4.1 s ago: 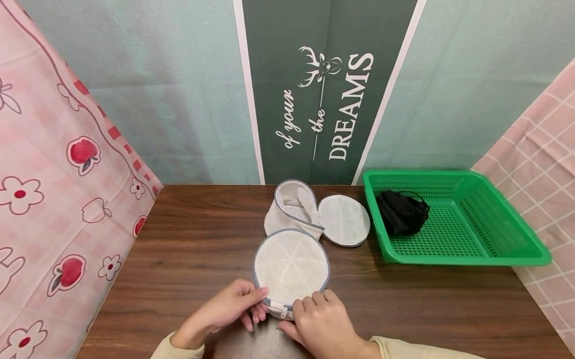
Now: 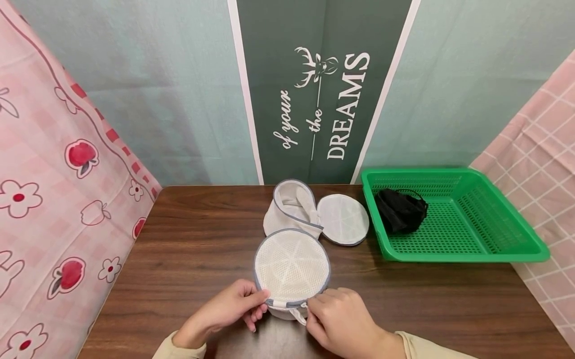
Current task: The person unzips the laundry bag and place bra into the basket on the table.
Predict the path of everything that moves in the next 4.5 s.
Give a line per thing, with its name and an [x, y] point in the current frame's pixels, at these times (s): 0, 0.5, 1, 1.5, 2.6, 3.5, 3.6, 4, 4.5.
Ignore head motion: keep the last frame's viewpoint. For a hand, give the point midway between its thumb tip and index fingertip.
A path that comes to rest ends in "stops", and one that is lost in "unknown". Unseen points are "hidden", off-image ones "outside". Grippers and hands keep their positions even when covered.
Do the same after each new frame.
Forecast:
left hand: [271, 308] [271, 309] [269, 308] [268, 310] [267, 309] [262, 294] [262, 292] [260, 283] [259, 274]
right hand: [324, 321] [338, 312] [347, 301] [353, 288] [356, 288] [355, 308] [354, 311] [348, 316] [335, 320]

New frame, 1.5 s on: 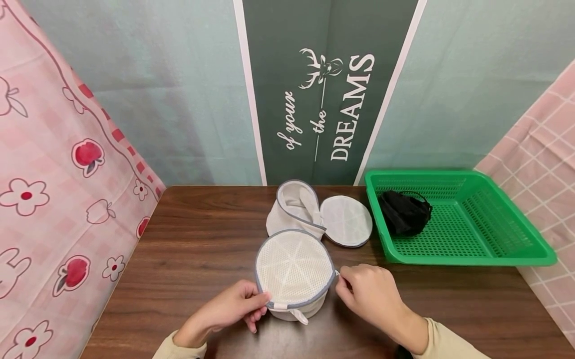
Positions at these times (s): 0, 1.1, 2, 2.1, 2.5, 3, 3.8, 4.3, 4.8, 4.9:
left hand: [271, 311] [270, 310] [265, 295] [264, 293] [263, 284] [262, 274] [258, 286] [270, 306] [281, 311] [281, 310]
right hand: [357, 289] [359, 290] [358, 310] [357, 313] [351, 318] [338, 322] [325, 326] [324, 325] [320, 325] [319, 325]

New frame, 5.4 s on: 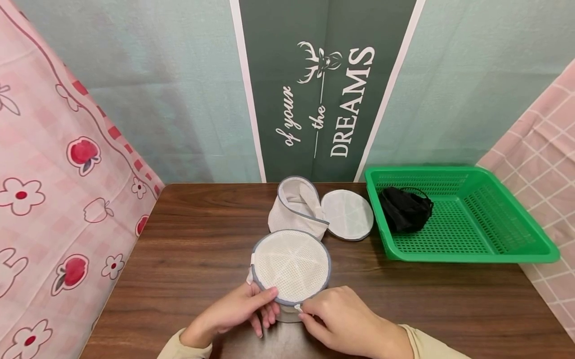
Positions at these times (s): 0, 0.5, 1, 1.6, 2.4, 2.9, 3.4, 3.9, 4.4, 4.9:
right hand: [316, 325] [317, 323] [319, 323] [331, 321] [347, 311] [351, 305] [354, 299] [357, 289] [360, 283] [358, 276]

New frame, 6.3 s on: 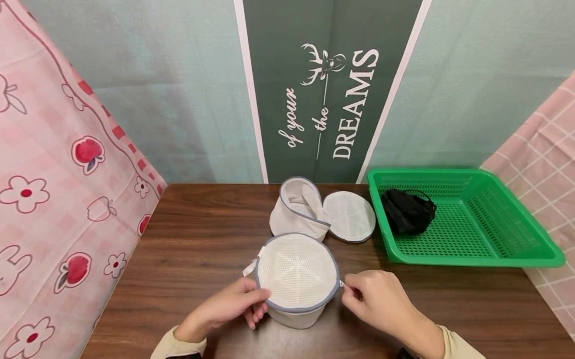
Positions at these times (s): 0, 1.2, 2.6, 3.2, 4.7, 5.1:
left hand: [271, 308] [264, 281] [262, 285] [277, 314] stops
right hand: [364, 298] [349, 325] [330, 333] [320, 337] [326, 330] [338, 323]

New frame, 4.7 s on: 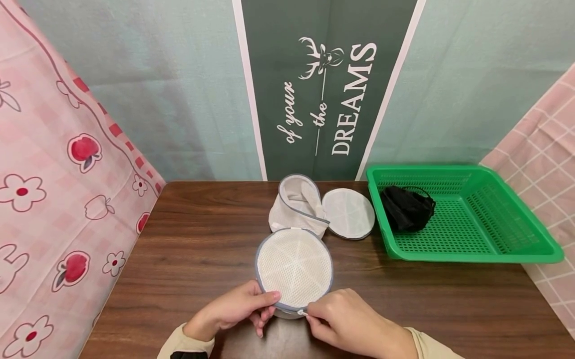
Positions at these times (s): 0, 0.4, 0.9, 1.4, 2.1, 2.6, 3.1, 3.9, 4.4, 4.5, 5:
left hand: [278, 312] [277, 313] [276, 314] [275, 314] [274, 314] [273, 315] [272, 317] [268, 311] [270, 297] [270, 293] [266, 280]
right hand: [324, 328] [336, 321] [351, 311] [356, 302] [360, 292] [360, 279] [359, 277] [364, 288] [364, 300] [364, 302] [359, 310]

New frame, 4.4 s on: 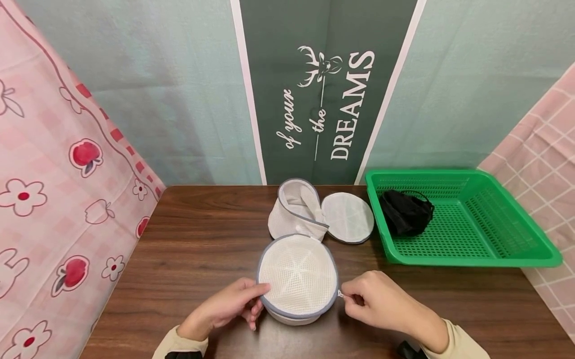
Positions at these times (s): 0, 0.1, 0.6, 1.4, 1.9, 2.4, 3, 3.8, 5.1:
left hand: [270, 302] [269, 298] [265, 285] [266, 277] [269, 271] [271, 265] [265, 294] [287, 322] [284, 318]
right hand: [363, 305] [363, 307] [358, 315] [350, 324] [341, 330] [335, 332] stops

